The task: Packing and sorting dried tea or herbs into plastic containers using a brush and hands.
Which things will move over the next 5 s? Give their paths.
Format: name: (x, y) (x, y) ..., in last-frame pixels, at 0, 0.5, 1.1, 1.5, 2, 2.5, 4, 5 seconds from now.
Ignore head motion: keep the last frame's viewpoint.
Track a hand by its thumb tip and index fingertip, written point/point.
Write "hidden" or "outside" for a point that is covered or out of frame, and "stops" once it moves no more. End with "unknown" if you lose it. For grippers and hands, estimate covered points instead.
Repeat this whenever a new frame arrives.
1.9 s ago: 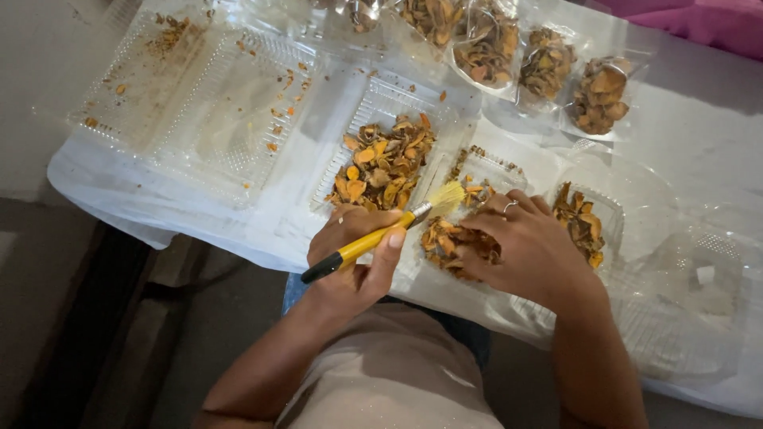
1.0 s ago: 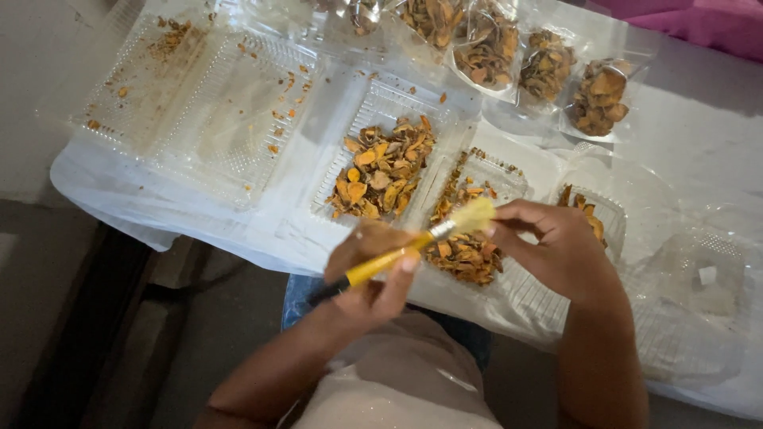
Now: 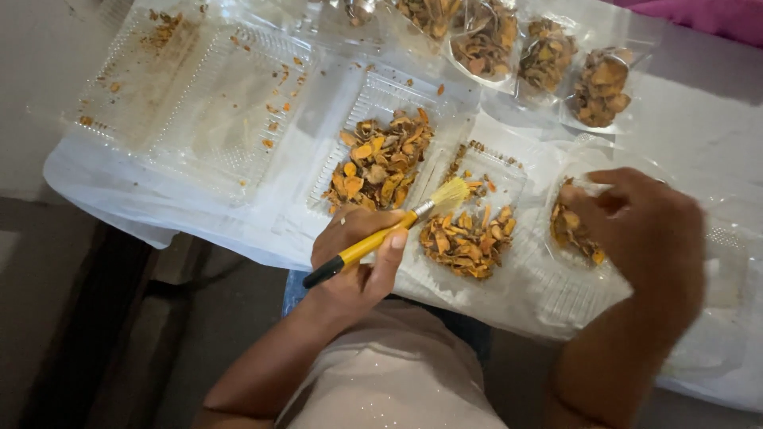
yellow paintbrush with black tip: (385, 235) (389, 237) (385, 238) (397, 263) (405, 253) (410, 244) (389, 240) (388, 251)
left hand: (400, 236)/(396, 219) (403, 238)/(399, 223) (394, 241)/(397, 224) (413, 268)/(411, 252) (415, 255)/(416, 248) (423, 244)/(426, 237) (405, 241)/(401, 226) (395, 264)/(397, 245)
right hand: (569, 196)/(590, 179) (462, 256)/(456, 241) (466, 250)/(456, 247) (491, 226)/(488, 203) (498, 216)/(494, 188) (512, 208)/(515, 179) (493, 245)/(490, 235) (503, 208)/(506, 196)

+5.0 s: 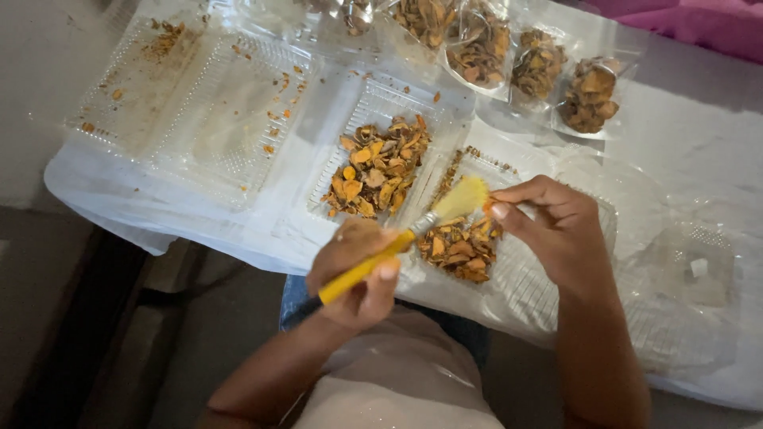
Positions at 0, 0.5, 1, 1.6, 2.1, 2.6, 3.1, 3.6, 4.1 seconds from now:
yellow paintbrush with black tip: (386, 253) (427, 246) (398, 251) (389, 248) (386, 253) (395, 263) (421, 257) (400, 258) (372, 246)
dried orange herb slice: (490, 204) (505, 194) (531, 203) hidden hidden hidden hidden hidden hidden
dried orange herb slice: hidden hidden hidden hidden (485, 225) (506, 212) (525, 197) (596, 218) hidden
left hand: (393, 266)/(395, 246) (439, 248)/(436, 237) (413, 254)/(413, 235) (403, 246)/(404, 233) (399, 252)/(398, 239) (396, 270)/(398, 257) (431, 264)/(431, 249) (412, 258)/(412, 242) (385, 243)/(384, 230)
right hand: (497, 210)/(500, 198) (520, 205)/(519, 192) (544, 205)/(535, 194) (504, 251)/(497, 228) (497, 241)/(492, 227) (514, 231)/(509, 209) (533, 214)/(530, 201) (610, 230)/(600, 215) (525, 214)/(526, 212)

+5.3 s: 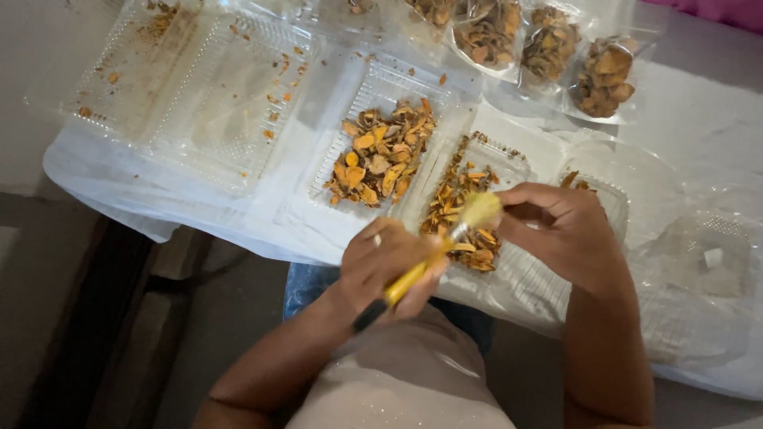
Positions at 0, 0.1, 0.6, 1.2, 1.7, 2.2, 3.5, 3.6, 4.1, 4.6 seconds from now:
yellow paintbrush with black tip: (424, 263) (418, 248) (391, 241) (392, 241) (396, 242) (423, 244) (399, 274) (417, 261) (384, 235) (379, 235)
dried orange herb slice: (494, 211) (493, 208) (595, 199) hidden hidden hidden hidden hidden hidden hidden
dried orange herb slice: hidden hidden hidden hidden (496, 207) (512, 191) hidden hidden hidden hidden
dried orange herb slice: hidden hidden hidden hidden hidden hidden hidden (495, 214) (559, 186) hidden
left hand: (435, 267)/(438, 259) (424, 254)/(426, 242) (405, 239)/(402, 226) (407, 238)/(403, 225) (411, 242)/(410, 233) (425, 248)/(426, 243) (398, 291)/(403, 268) (413, 274)/(428, 272) (394, 235)/(396, 217) (392, 236)/(390, 218)
right hand: (491, 227)/(488, 201) (499, 220)/(495, 199) (600, 203)/(608, 192) (482, 245)/(491, 253) (500, 228)/(502, 225) (513, 220)/(510, 208) (492, 233)/(485, 216) (497, 227)/(494, 207) (574, 199)/(579, 186) (452, 246)/(431, 225)

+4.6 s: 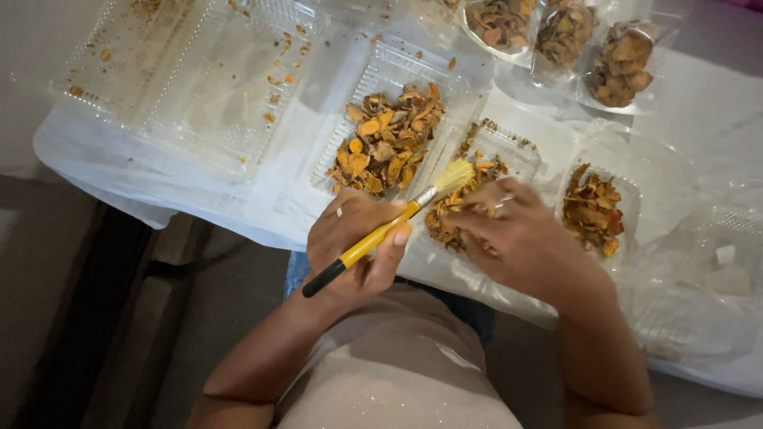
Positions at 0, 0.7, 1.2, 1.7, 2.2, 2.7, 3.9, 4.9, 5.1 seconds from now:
yellow paintbrush with black tip: (387, 229) (388, 252) (395, 249) (403, 239) (401, 240) (410, 239) (416, 236) stops
dried orange herb slice: hidden hidden (501, 178) (600, 155) (598, 181) hidden hidden hidden hidden
left hand: (400, 230)/(399, 211) (395, 267)/(398, 239) (411, 254)/(411, 233) (418, 241)/(415, 222) (408, 246)/(406, 225) (418, 244)/(415, 225) (429, 245)/(421, 221) stops
right hand: (460, 241)/(439, 218) (494, 201)/(494, 190) (505, 192)/(514, 174) (606, 165)/(609, 155) (600, 179)/(615, 180) (557, 190)/(581, 187) (558, 207)/(580, 202) (563, 244)/(568, 230) (589, 214)/(595, 205)

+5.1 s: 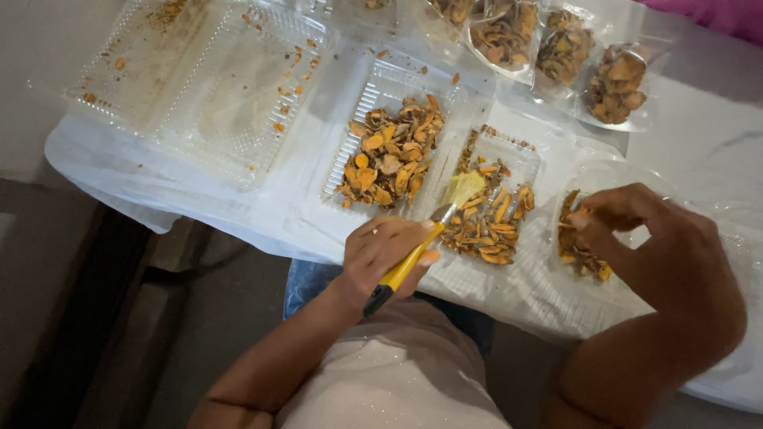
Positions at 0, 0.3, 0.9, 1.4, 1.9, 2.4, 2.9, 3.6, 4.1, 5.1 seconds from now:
yellow paintbrush with black tip: (423, 244) (420, 244) (419, 253) (410, 263) (407, 250) (392, 245) (391, 245) (410, 245) (402, 251) (411, 266)
dried orange herb slice: hidden hidden (503, 213) (526, 214) (625, 224) hidden hidden hidden hidden hidden
dried orange herb slice: hidden hidden hidden hidden hidden hidden (460, 210) (510, 220) hidden hidden
left hand: (434, 257)/(428, 231) (429, 255)/(424, 226) (423, 268)/(424, 242) (415, 266)/(419, 258) (414, 256)/(414, 236) (397, 258)/(394, 231) (399, 256)/(403, 227) (418, 247)/(419, 235) (412, 260)/(410, 235) (422, 267)/(422, 260)
right hand: (588, 225)/(593, 216) (521, 198)/(520, 182) (528, 228)/(529, 224) (540, 238)/(538, 224) (641, 235)/(652, 237) (476, 196)/(482, 184) (459, 221)/(467, 206) (527, 231)/(524, 213) (531, 248)/(530, 226) (520, 243)/(523, 218)

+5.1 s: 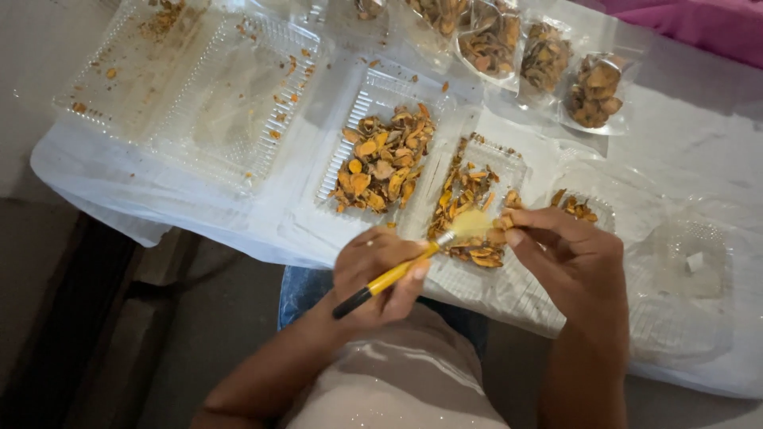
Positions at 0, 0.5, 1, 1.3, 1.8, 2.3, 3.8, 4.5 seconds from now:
yellow paintbrush with black tip: (410, 265) (396, 248) (391, 247) (389, 248) (398, 262) (382, 236) (407, 252) (392, 245)
dried orange herb slice: (502, 223) (593, 224) hidden hidden hidden hidden hidden hidden
left hand: (421, 265)/(421, 259) (406, 253)/(404, 236) (398, 257)/(398, 234) (400, 251)/(400, 231) (408, 271)/(409, 254) (390, 241)/(391, 222) (418, 251)/(418, 241) (401, 250)/(398, 232)
right hand: (512, 241)/(513, 218) (614, 238)/(608, 222) (468, 218)/(470, 207) (469, 220)/(463, 216) (490, 228)/(496, 213) (577, 235)/(583, 216) (525, 231)/(530, 220) (475, 236)/(470, 232)

